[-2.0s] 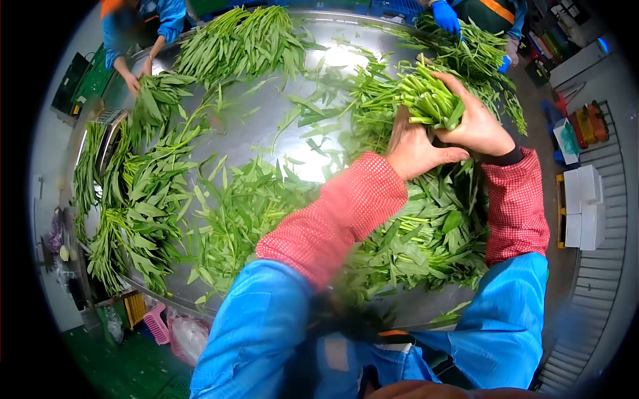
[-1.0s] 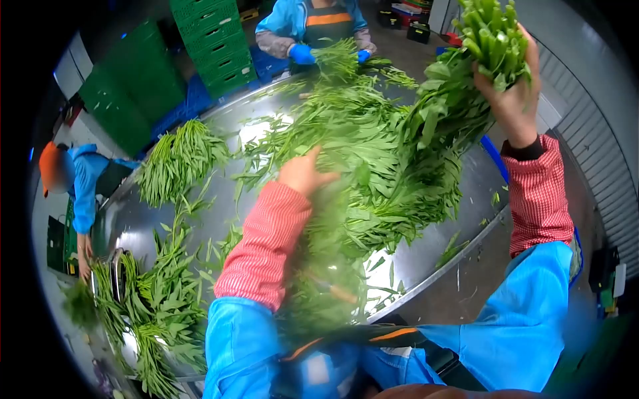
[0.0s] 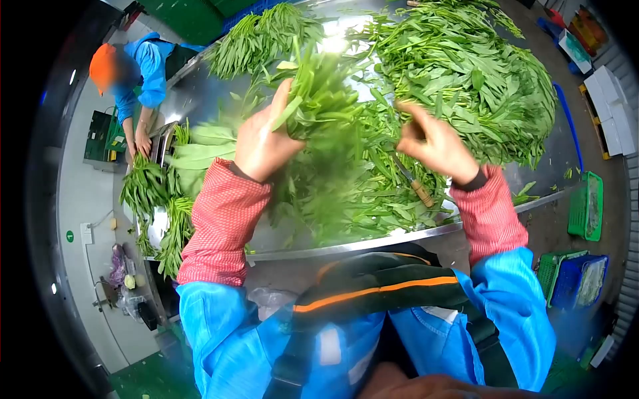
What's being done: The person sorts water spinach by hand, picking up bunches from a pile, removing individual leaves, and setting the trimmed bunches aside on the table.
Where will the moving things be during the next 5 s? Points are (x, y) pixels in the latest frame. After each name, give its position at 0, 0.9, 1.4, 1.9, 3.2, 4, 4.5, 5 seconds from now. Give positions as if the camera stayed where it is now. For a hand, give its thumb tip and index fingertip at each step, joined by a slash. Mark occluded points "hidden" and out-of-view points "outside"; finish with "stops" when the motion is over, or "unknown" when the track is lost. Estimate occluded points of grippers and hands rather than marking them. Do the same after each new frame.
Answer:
bunch of water spinach: (315, 115) (301, 167) (303, 172) (296, 163) (307, 158) (311, 153) (310, 144) (314, 147)
curved knife with wooden handle: (412, 182) (389, 167) (391, 176) (410, 182) hidden hidden hidden hidden
left hand: (303, 132)/(294, 81) (348, 171)/(336, 152) (349, 171)/(333, 156) (300, 138)/(291, 119) (302, 185)/(283, 167) (337, 191)/(287, 165) (348, 193)/(313, 166) (326, 181)/(286, 155)
right hand: (396, 147)/(401, 108) (384, 167)/(384, 158) (390, 181)/(396, 181) (418, 199)/(419, 176) (310, 160)/(301, 155) (317, 160)/(309, 161) (314, 159)/(303, 150) (324, 170)/(317, 158)

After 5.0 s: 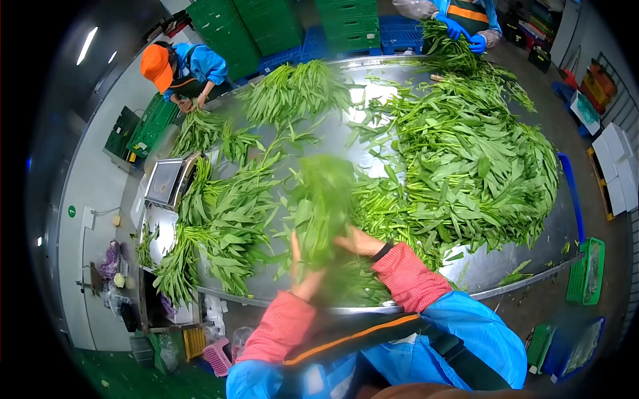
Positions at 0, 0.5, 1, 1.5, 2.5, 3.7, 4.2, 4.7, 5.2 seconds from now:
bunch of water spinach: (324, 219) (319, 233) (298, 235) (286, 238) (291, 248) (323, 237) (301, 235) (293, 247) (299, 250)
left hand: (330, 253)/(298, 223) (273, 251)/(281, 220) (288, 259)/(279, 240) (278, 271)/(262, 251) (274, 287)/(273, 274) (266, 260)/(276, 239) (258, 255)/(266, 234) (250, 266)/(257, 246) (253, 271)/(260, 253)
right hand: (330, 242)/(325, 228) (358, 267)/(354, 262) (375, 205)/(372, 198) (378, 190)/(375, 187) (383, 176)/(378, 179) (349, 204)/(344, 198) (331, 223)/(338, 196) (355, 203)/(356, 194) (362, 184)/(361, 180)

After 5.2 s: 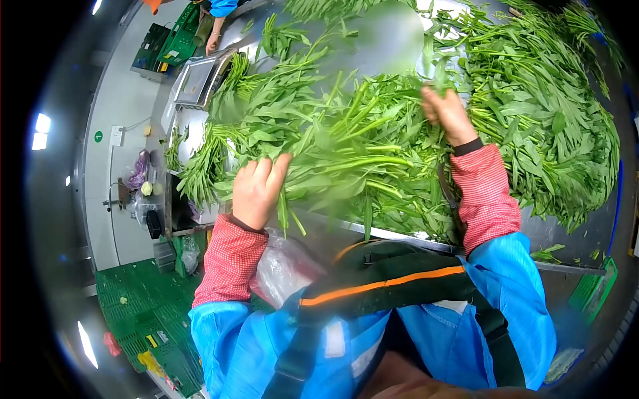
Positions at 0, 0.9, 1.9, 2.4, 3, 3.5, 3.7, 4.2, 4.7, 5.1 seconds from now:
bunch of water spinach: (334, 155) (341, 167) (319, 159) (322, 149) (319, 151) (303, 159) (299, 153) (306, 154) (306, 143) (287, 153)
left hand: (275, 175)/(286, 154) (274, 180)/(288, 162) (260, 178)/(270, 158) (266, 180)/(272, 153) (265, 184)/(267, 155) (284, 186)/(275, 161) (272, 195)/(275, 181) (282, 187)/(270, 162) (286, 183)/(278, 162) (269, 196)/(271, 182)
right hand: (423, 92)/(421, 87) (405, 116)/(402, 107) (397, 116)/(394, 108) (405, 99)/(405, 94) (419, 90)/(421, 95) (435, 82)/(433, 83) (422, 107)/(411, 104) (410, 87)/(401, 90) (365, 138)/(364, 137) (381, 124)/(382, 110)

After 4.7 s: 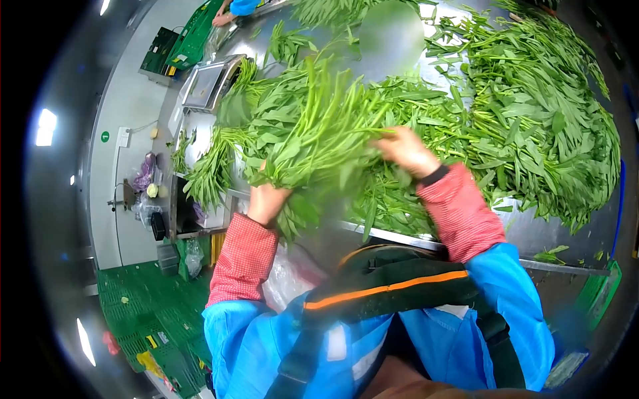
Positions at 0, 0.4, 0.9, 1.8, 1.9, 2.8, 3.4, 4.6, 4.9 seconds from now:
bunch of water spinach: (315, 145) (295, 153) (306, 162) (311, 169) (305, 174) (358, 193) (336, 165) (286, 173) (298, 180)
left hand: (294, 183)/(286, 162) (277, 195)/(279, 182) (287, 215)/(288, 191) (286, 223)/(289, 196) (280, 225)/(284, 204) (296, 200)/(313, 169) (285, 196)/(280, 163) (268, 213)/(288, 205) (278, 221)/(300, 209)
right hand: (372, 139)/(370, 139) (387, 125)/(387, 112) (385, 117)/(389, 93) (393, 113)/(386, 107) (428, 93)/(420, 93) (376, 163)/(358, 159) (419, 117)/(423, 126) (373, 134)/(374, 122) (349, 136)/(346, 123)

